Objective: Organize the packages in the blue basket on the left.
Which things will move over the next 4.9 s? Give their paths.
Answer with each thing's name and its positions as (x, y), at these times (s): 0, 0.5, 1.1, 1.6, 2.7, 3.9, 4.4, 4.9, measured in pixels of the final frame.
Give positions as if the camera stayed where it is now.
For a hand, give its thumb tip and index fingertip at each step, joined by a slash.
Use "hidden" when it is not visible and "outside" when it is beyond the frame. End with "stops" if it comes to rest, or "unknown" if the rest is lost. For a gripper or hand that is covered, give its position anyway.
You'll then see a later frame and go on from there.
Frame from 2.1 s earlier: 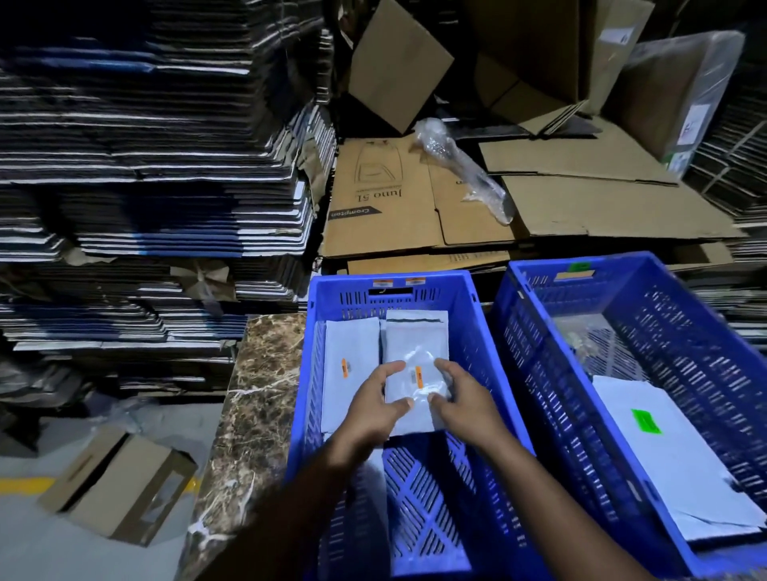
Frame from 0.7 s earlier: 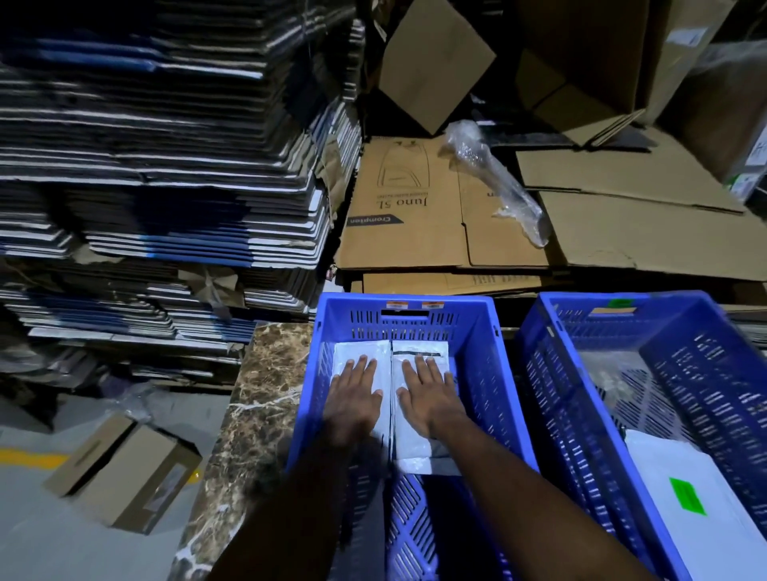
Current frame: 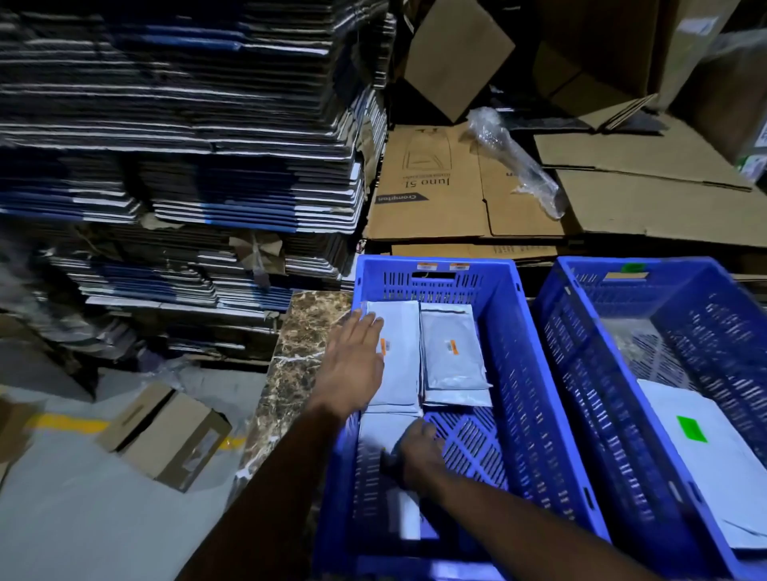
blue plastic basket with orange stickers: (449, 413) (449, 413) (449, 413) (449, 413) (449, 413) (440, 412) (401, 403) (381, 401)
long white mailer with orange label: (386, 473) (406, 465) (427, 369) (393, 335) (393, 346) (377, 339) stops
left hand: (378, 349)/(379, 315) (374, 350)/(376, 318) (410, 347)/(404, 334) (369, 327)/(367, 300) (359, 327)/(362, 300) (354, 370)/(349, 332) (319, 363)/(318, 330) (566, 390)/(549, 360)
right hand: (391, 455)/(423, 429) (413, 453)/(413, 458) (443, 360)/(439, 345) (402, 341)/(417, 318) (370, 333)/(381, 307) (543, 422)/(547, 365) (509, 410)/(505, 351) (695, 393)/(690, 356)

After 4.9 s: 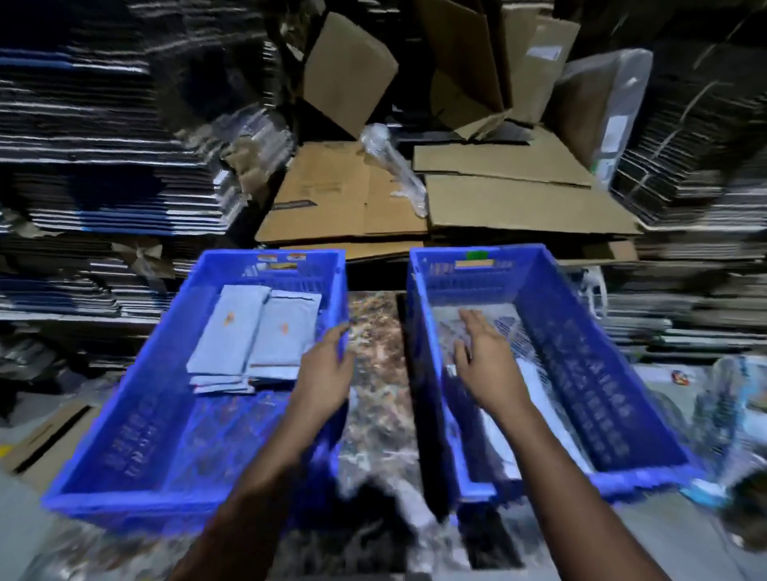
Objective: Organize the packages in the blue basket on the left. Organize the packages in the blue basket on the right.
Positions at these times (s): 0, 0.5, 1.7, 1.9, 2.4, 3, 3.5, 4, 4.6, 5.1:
blue plastic basket with green sticker: (527, 365) (494, 373) (450, 373) stops
crinkled white mailer with green label: (533, 413) (533, 413) (434, 415) (444, 406) (432, 365) (411, 296) (392, 312) (388, 299) (387, 292) (388, 290)
left hand: (350, 351)/(346, 328) (435, 370)/(425, 332) (395, 380)/(400, 367) (402, 368)/(400, 353) (401, 367)/(399, 342) (367, 326)/(372, 303) (384, 326)/(367, 297) (378, 329)/(369, 297) (382, 325)/(372, 296) (375, 315)/(369, 297)
right hand: (461, 347)/(464, 317) (589, 399)/(603, 357) (421, 421)/(466, 391) (440, 409)/(454, 392) (448, 375)/(445, 358) (422, 311)/(425, 310) (404, 330)/(410, 331) (374, 330)/(383, 314) stops

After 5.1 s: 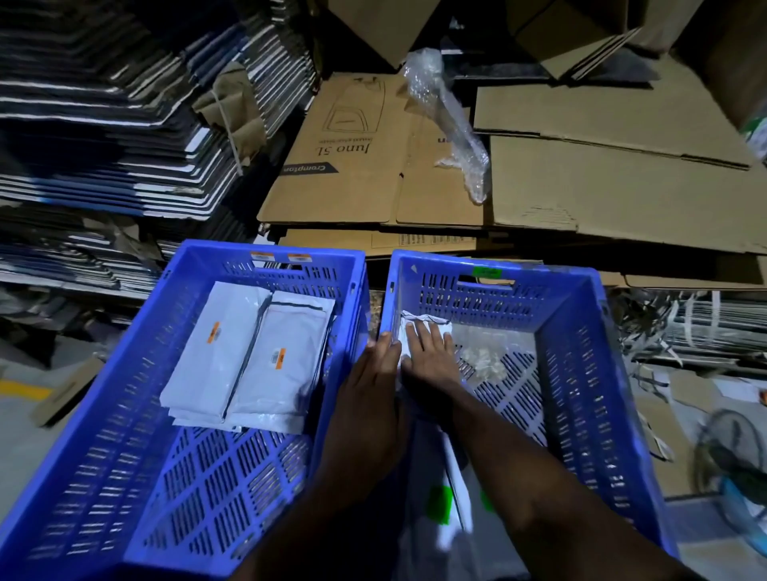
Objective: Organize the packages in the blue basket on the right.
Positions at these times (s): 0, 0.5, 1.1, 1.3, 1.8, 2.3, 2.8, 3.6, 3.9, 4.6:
crinkled white mailer with green label: (424, 357) (441, 488) (441, 488) (441, 488) (441, 488) (441, 488) (452, 406) (423, 390) (423, 380) (422, 374)
white mailer with green label and black stripe: (434, 509) (434, 509) (434, 509) (464, 567) outside outside outside stops
left hand: (401, 386)/(396, 346) (375, 394)/(383, 347) (375, 387)/(383, 344) (377, 386)/(386, 346) (376, 390)/(386, 346) (376, 388)/(386, 342) (376, 391)/(386, 346) (377, 399)/(393, 346) (386, 384)/(390, 347) (389, 382)/(390, 349)
right hand: (405, 355)/(411, 325) (400, 468)/(447, 432) (421, 486)/(458, 434) (420, 490)/(424, 446) (429, 500)/(446, 475) (424, 487)/(456, 478) (422, 388)/(453, 355) (416, 362)/(426, 341) (406, 361)/(414, 339) (399, 362)/(410, 327)

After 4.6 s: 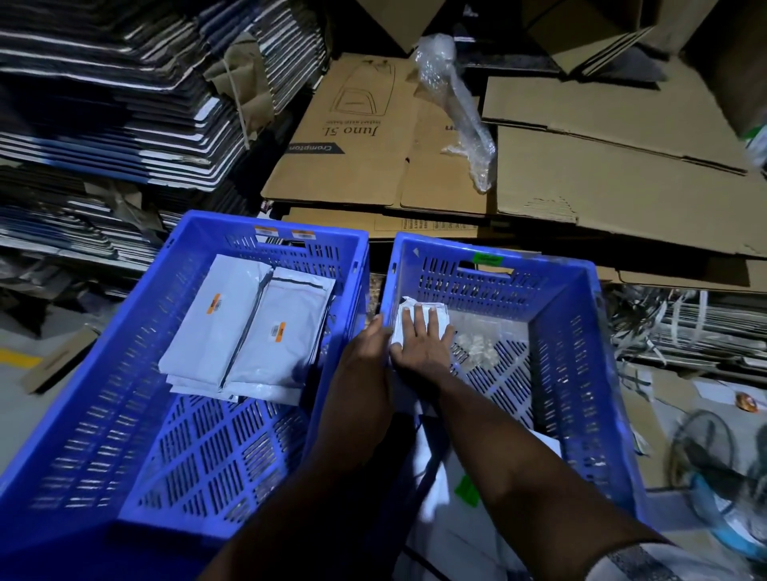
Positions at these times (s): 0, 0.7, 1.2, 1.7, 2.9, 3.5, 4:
crinkled white mailer with green label: (419, 350) (420, 360) (418, 359) (422, 353) (436, 467) stops
small white mailer with green label: hidden (526, 461) (526, 461) (526, 461) (536, 468) (465, 353) (425, 339)
left hand: (387, 355)/(390, 324) (376, 368)/(385, 327) (372, 372)/(386, 329) (388, 366)/(385, 332) (513, 455)/(509, 450) (422, 361)/(428, 320) (378, 350)/(388, 317)
right hand: (395, 342)/(407, 310) (402, 350)/(413, 321) (386, 369)/(397, 337) (396, 344)/(409, 314) (595, 470)/(594, 445) (477, 365)/(484, 364) (413, 360)/(422, 323)

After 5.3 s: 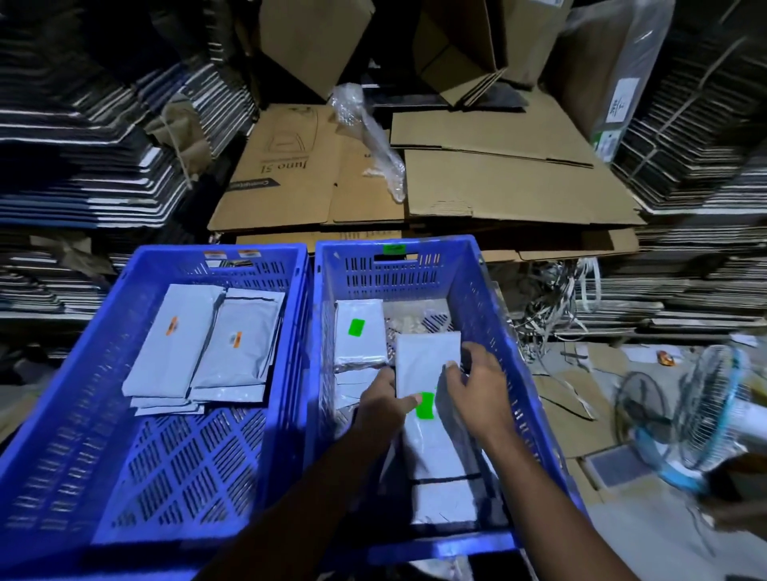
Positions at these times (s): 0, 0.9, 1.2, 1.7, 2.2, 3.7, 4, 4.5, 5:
white mailer with green label and black stripe: (431, 410) (365, 333) (363, 330) (361, 332) (360, 340) hidden hidden hidden hidden
long white mailer with green label: hidden (427, 440) (427, 440) (427, 440) (437, 444) (360, 346) (352, 343) stops
left hand: (426, 397)/(407, 387) (367, 362)/(352, 344) (383, 327)/(371, 311) (389, 331)/(371, 310) (443, 459)/(407, 425) (317, 327)/(325, 291) (314, 319)/(316, 290) (394, 377)/(376, 373) (449, 459)/(391, 420)
right hand: (453, 365)/(461, 349) (389, 342)/(375, 313) (419, 330)/(412, 297) (435, 395)/(427, 391) (462, 441)/(452, 438) (357, 354)/(363, 328) (342, 358)/(340, 324) (427, 339)/(417, 327) (452, 371)/(442, 364)

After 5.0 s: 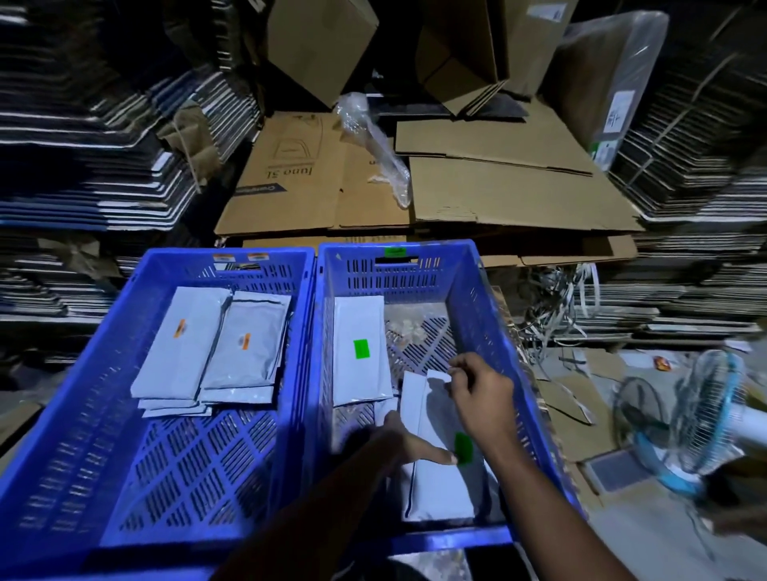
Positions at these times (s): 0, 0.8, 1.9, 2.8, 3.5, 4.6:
white mailer with off-center green label: (443, 449) (452, 407) (402, 347) (417, 327) (408, 335) (413, 336)
white mailer with green label: hidden hidden (424, 460) (424, 460) (424, 460) (435, 444)
left hand: (460, 459)/(399, 421) (468, 446)/(445, 420) (417, 351)/(419, 352) (362, 312)/(357, 284) (348, 320)/(343, 304) (449, 440)/(412, 424)
right hand: (462, 372)/(451, 365) (486, 364)/(479, 352) (420, 377)/(435, 339) (428, 330)/(438, 327) (390, 340)/(400, 320) (466, 371)/(457, 355)

